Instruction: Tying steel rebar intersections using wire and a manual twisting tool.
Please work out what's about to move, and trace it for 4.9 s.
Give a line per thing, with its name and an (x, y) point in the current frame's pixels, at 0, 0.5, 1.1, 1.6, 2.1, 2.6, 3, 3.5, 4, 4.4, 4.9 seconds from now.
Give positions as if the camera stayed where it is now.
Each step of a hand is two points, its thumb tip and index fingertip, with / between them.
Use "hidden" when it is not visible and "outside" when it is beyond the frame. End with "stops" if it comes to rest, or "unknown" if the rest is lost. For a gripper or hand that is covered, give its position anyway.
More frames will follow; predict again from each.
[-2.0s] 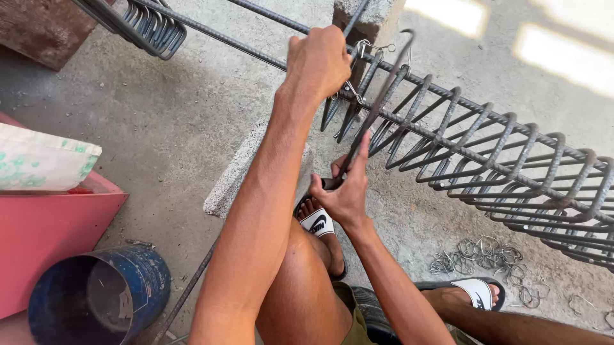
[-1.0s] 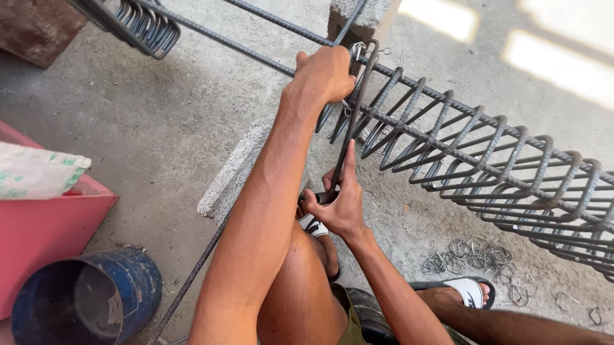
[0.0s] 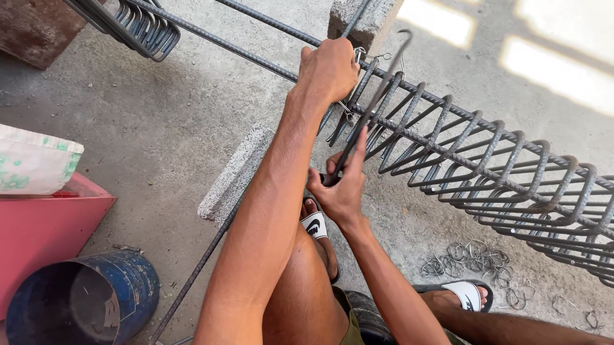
metal hook twisting tool with T-handle: (369, 111) (377, 114) (369, 124) (388, 125) (477, 127) outside (608, 173) (593, 170) (592, 177) (592, 178) (597, 180)
left hand: (354, 67)/(351, 72) (359, 73)/(351, 79) (360, 73)/(353, 79) (359, 71)/(352, 78) (378, 44)/(373, 51) (467, 263)/(474, 246) (459, 269)/(446, 264) (444, 263)/(449, 256) (445, 270)/(444, 264) (441, 273)/(440, 272) (453, 269)/(457, 270)
right hand: (312, 167)/(368, 126) (322, 182)/(375, 136) (317, 198)/(367, 149) (332, 188)/(382, 146) (420, 196)/(478, 133) (565, 251)/outside (565, 252)/outside (544, 247)/(598, 191) (540, 251)/(594, 196) (545, 261)/(594, 199) (550, 262)/(597, 198)

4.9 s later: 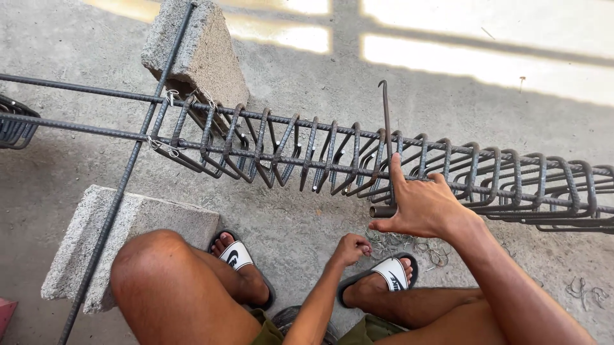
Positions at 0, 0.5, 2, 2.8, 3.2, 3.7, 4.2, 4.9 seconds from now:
metal hook twisting tool with T-handle: (389, 146) (389, 145) (391, 144) (378, 147) (377, 121) (375, 123) (376, 136) (379, 143)
short piece of tie wire: (366, 246) (362, 245) (377, 239) (361, 153) (343, 125) (336, 143) (328, 156) (324, 169)
left hand: (369, 249)/(372, 248) (362, 242)/(365, 243) (373, 240)/(375, 241) (338, 149)/(340, 160) (317, 117)/(335, 119) (320, 142)/(331, 129) (327, 151)/(335, 147) (328, 166)/(338, 155)
right hand: (372, 225)/(401, 159) (372, 224)/(401, 159) (376, 222)/(404, 157) (383, 172)/(369, 164) (356, 137)/(346, 135) (343, 158)/(340, 134) (336, 162)/(331, 178) (334, 186)/(330, 179)

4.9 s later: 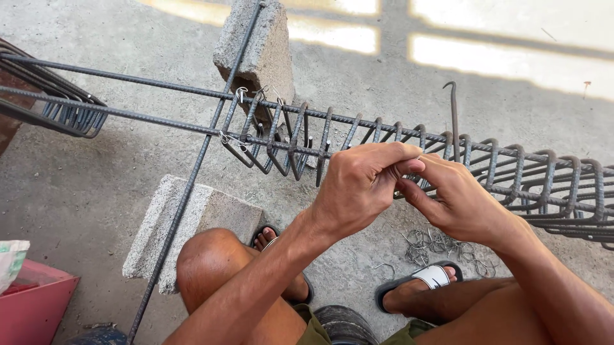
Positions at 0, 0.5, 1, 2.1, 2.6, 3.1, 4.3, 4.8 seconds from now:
metal hook twisting tool with T-handle: (456, 146) (458, 131) (456, 149) (458, 151) (458, 149) (458, 130) (453, 141) (454, 145)
short piece of tie wire: (398, 171) (402, 168) (417, 167) (418, 196) (410, 200) (410, 172) (418, 165) (412, 166)
left hand: (408, 168)/(421, 157) (399, 160)/(408, 162) (408, 167)/(407, 169) (413, 202)/(399, 221) (396, 211)/(380, 221) (407, 160)/(393, 193) (416, 168)/(401, 179) (404, 157)/(397, 170)
right hand: (403, 188)/(398, 181) (399, 175)/(393, 165) (434, 169)/(435, 216) (429, 196)/(453, 237) (413, 207)/(452, 237) (414, 182)/(414, 177) (426, 168)/(415, 179) (429, 177)/(422, 189)

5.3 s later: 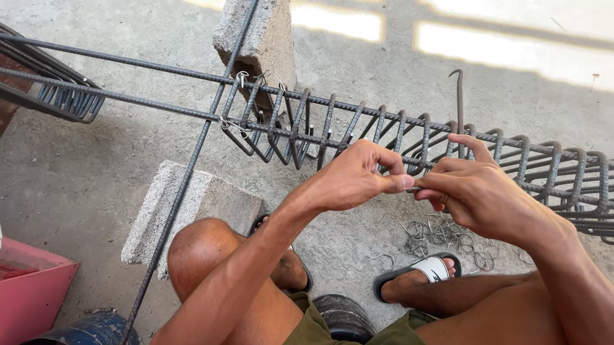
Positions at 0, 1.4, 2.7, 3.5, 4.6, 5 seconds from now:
short piece of tie wire: (413, 189) (399, 159) (414, 166) (409, 177) (400, 163) (399, 170)
left hand: (409, 183)/(395, 196) (395, 147)/(388, 181) (402, 162)/(375, 193) (391, 174)/(370, 201) (392, 169)/(397, 159) (387, 171)/(393, 171)
right hand: (435, 197)/(429, 198) (403, 151)/(421, 172) (458, 176)/(434, 170) (461, 189)/(430, 165) (418, 180)/(411, 171) (421, 186)/(406, 177)

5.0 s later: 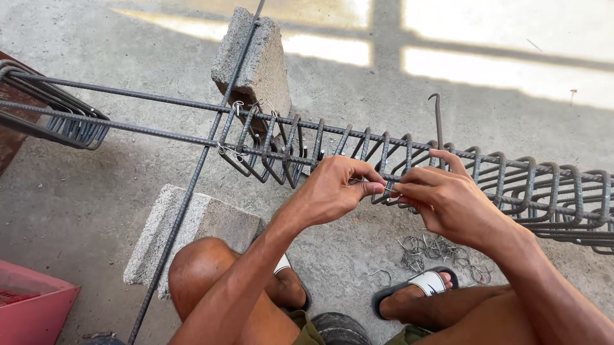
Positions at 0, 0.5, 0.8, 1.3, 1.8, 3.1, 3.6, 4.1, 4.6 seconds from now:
metal hook twisting tool with T-handle: (440, 146) (441, 142) (442, 144) (441, 133) (440, 135) (443, 141) (444, 144) (444, 146) (446, 149)
short piece of tie wire: (389, 188) (384, 186) (385, 174) (390, 160) (394, 154) (391, 169) (396, 181) (397, 167) (384, 162)
left hand: (376, 190)/(382, 189) (377, 189)/(381, 189) (377, 173)/(380, 172) (381, 161)/(384, 162) (388, 156)/(394, 157) (372, 164)/(380, 165) (380, 182)/(383, 187) (378, 168)/(386, 163) (370, 135)/(381, 141)
right hand: (410, 202)/(396, 194) (421, 197)/(397, 190) (395, 188)/(400, 175) (401, 156)/(406, 157) (408, 151)/(415, 155) (423, 176)/(407, 169) (434, 180)/(411, 178) (428, 178)/(415, 169) (400, 184)/(391, 184)

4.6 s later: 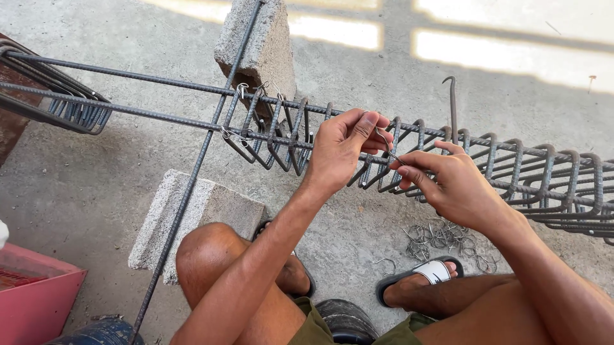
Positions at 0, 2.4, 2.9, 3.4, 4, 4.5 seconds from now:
metal hook twisting tool with T-handle: (454, 134) (465, 128) (285, 146) (249, 144) (257, 141) (268, 142)
left hand: (374, 119)/(385, 126) (392, 182)/(403, 165) (401, 183)/(398, 178) (398, 181)/(392, 186) (402, 189)/(404, 177) (395, 192)/(402, 172)
right hand: (405, 171)/(395, 171) (464, 207)/(475, 186) (270, 192)/(264, 176) (249, 179)/(248, 170) stops

